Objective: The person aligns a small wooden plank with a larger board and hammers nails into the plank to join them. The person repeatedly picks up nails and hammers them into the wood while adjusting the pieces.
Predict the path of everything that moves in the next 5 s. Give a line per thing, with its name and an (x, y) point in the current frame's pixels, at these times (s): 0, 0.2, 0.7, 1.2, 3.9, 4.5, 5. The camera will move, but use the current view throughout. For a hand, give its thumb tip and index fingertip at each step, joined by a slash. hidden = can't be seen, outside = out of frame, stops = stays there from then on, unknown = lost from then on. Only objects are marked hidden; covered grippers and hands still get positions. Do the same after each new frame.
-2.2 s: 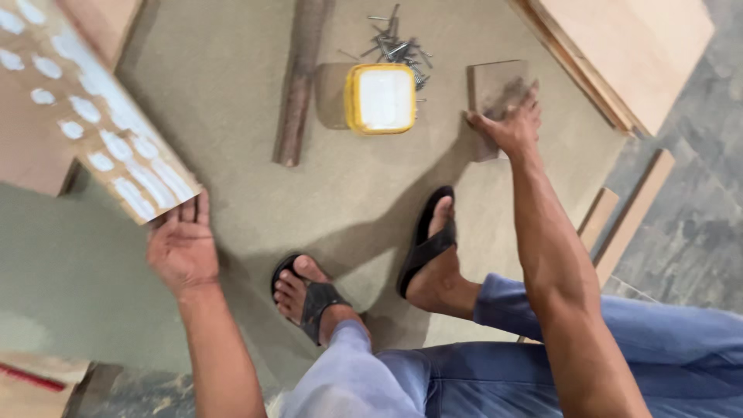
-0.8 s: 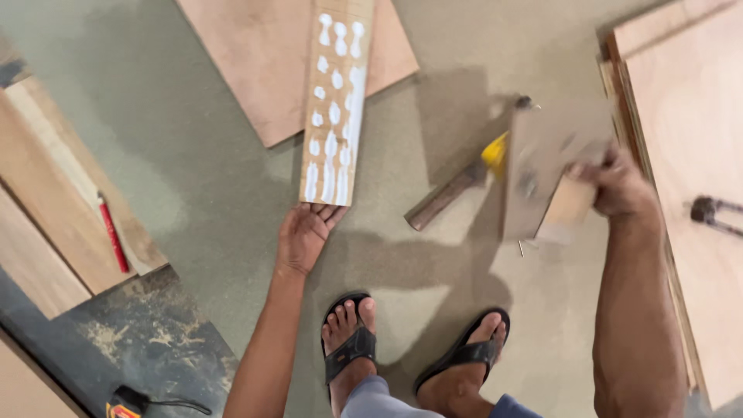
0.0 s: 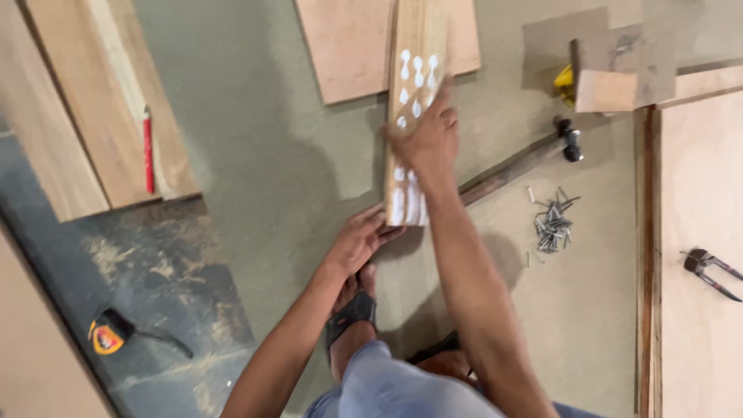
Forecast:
small wooden plank with glue dabs: (416, 99) (373, 111) (372, 169) (370, 158) (238, 95) (245, 96) (245, 101)
large plywood board: (360, 41) (360, 41) (360, 41) (382, 47) (371, 76) (372, 84) (376, 87)
left hand: (379, 214)/(394, 202) (418, 237)/(427, 228) (303, 115)/(287, 98) (289, 112)/(274, 86) (313, 125)/(290, 76) (309, 119)/(291, 82) (310, 121)/(288, 84)
right hand: (381, 131)/(452, 78) (390, 161)/(408, 75) (397, 111)/(419, 57) (469, 14)/(480, 2) unknown

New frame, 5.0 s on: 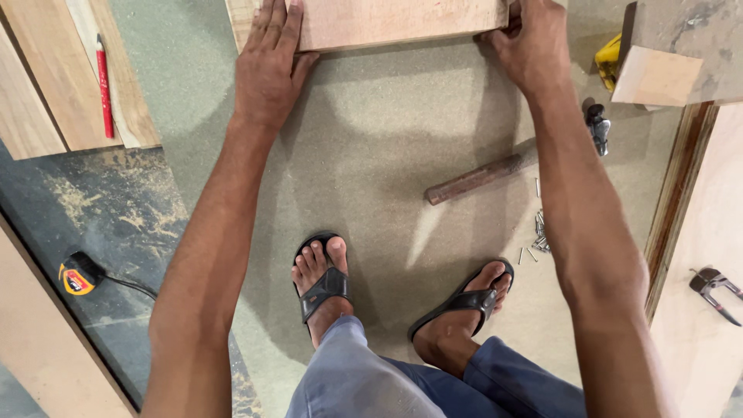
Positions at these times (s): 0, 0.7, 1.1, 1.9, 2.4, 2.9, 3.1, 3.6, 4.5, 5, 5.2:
small wooden plank with glue dabs: (240, 20) (243, 19) (235, 16) (248, 4) stops
large plywood board: (401, 20) (397, 19) (397, 19) outside stops
ball-peen hammer: (509, 166) (509, 166) (509, 166) (509, 166) (512, 165) (548, 218) (511, 159) (495, 118) (551, 98) (559, 102) (522, 97)
steel nail: hidden hidden hidden hidden hidden hidden (468, 100) (480, 73) (502, 21) (493, 28) (496, 19)
left hand: (318, 54)/(295, 3) (316, 54)/(297, 2) (310, 54)/(292, 1) (301, 56)/(290, 8) (499, 140)/(507, 131) (506, 167)/(520, 157) (467, 104)/(479, 92) (477, 10)/(471, 6) (483, 27)/(486, 16) stops
right hand: (491, 32)/(503, 3) (492, 30)/(502, 6) (489, 32)/(496, 11) (483, 56)/(532, 27) (524, 152)/(539, 156) (540, 218)/(570, 207) (502, 174)/(531, 156) (488, 119)/(502, 105) (541, 138)/(569, 122) (545, 142)/(568, 128) (520, 140)/(539, 133)

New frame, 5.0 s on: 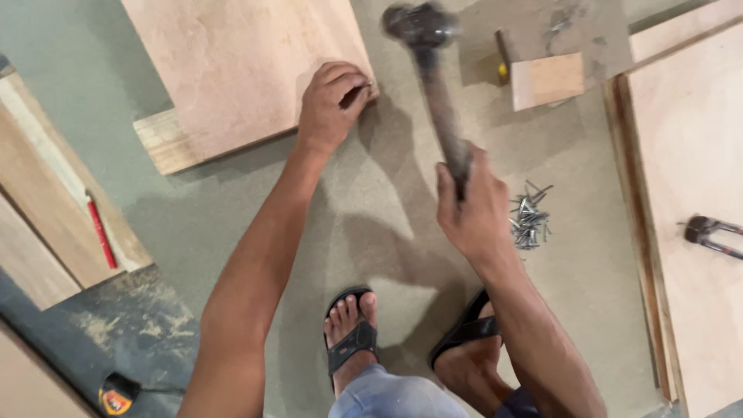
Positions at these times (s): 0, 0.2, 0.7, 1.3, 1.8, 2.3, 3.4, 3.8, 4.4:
ball-peen hammer: (446, 128) (420, 131) (415, 140) (440, 128) (440, 126) (440, 126) (453, 112) (429, 139) (438, 146)
left hand: (364, 85)/(362, 77) (364, 85)/(362, 78) (363, 88)/(360, 82) (353, 109)/(347, 69) (362, 111)/(354, 76) (361, 116)/(353, 79) (370, 112)/(354, 74) (373, 111)/(355, 73) (376, 112)/(357, 74)
right hand: (442, 169)/(460, 149) (428, 171)/(445, 158) (421, 172)/(438, 162) (430, 138)/(451, 113) (370, 118)/(378, 96) (376, 103)/(377, 99) (444, 137)/(466, 117) (436, 176)/(449, 163) (448, 188)/(459, 189)

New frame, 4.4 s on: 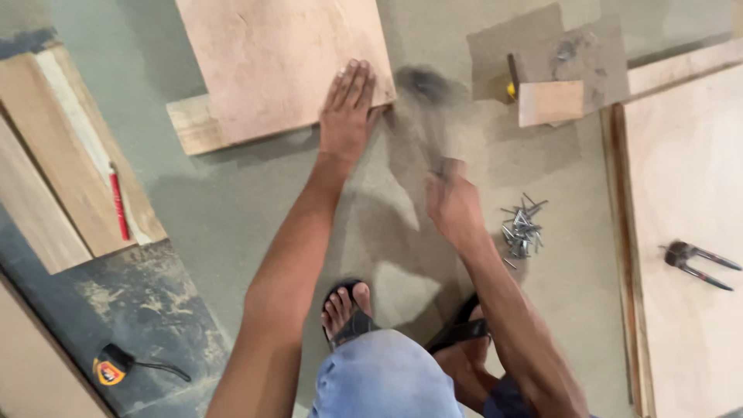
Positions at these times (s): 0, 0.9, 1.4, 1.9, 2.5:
ball-peen hammer: (438, 145) (438, 155) (590, 203) (512, 132) (428, 145)
left hand: (385, 115)/(372, 80) (381, 108)/(374, 74) (382, 110)/(370, 76) (391, 114)/(355, 66) (392, 109)/(358, 66)
right hand: (443, 183)/(454, 186) (436, 176)/(447, 174) (476, 189)/(479, 192) (476, 179)/(484, 176) (423, 175)/(433, 171)

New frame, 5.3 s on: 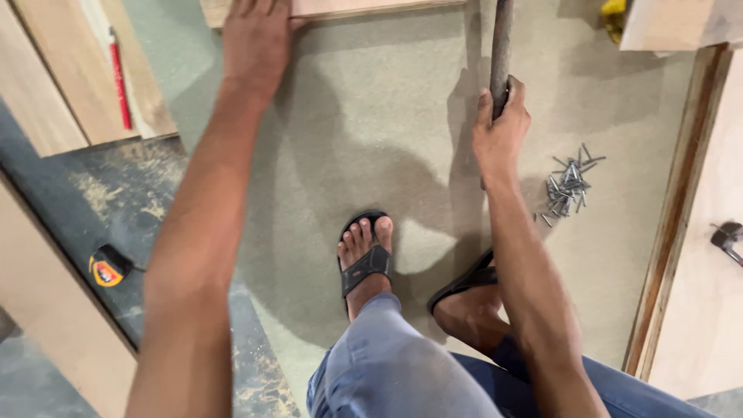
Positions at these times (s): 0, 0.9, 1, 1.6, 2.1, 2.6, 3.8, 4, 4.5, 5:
small wooden plank with glue dabs: (215, 12) (215, 12) (215, 12) (215, 12) (215, 12) outside outside outside outside outside
large plywood board: (354, 7) (354, 7) (354, 7) (354, 7) (354, 7) outside outside outside outside outside
ball-peen hammer: (499, 64) (507, 81) (507, 81) (507, 81) (507, 81) (507, 81) (507, 81) (507, 81) (462, 115) (499, 130)
left hand: (298, 21)/outside (285, 20)/outside (285, 19)/outside (268, 21)/outside (272, 16)/outside (279, 16)/outside (227, 36)/outside (209, 37)/outside (352, 56)/outside (382, 68)/outside
right hand: (487, 92)/(505, 77) (368, 27)/(421, 4) (355, 32)/(408, 9) (374, 23)/(364, 14) (454, 25)/outside outside (403, 35)/(409, 17) (457, 63)/(472, 35) (476, 99)/(494, 75) (496, 111)/(518, 91)

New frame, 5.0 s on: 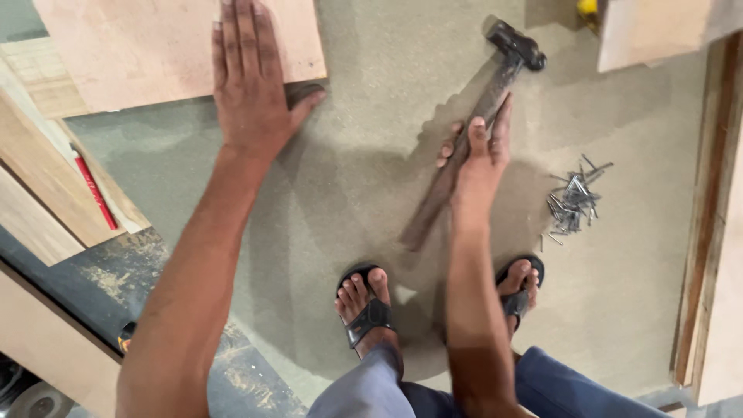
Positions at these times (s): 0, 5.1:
ball-peen hammer: (468, 139) (408, 99)
right hand: (458, 121)/(484, 91) (427, 74)/(442, 26)

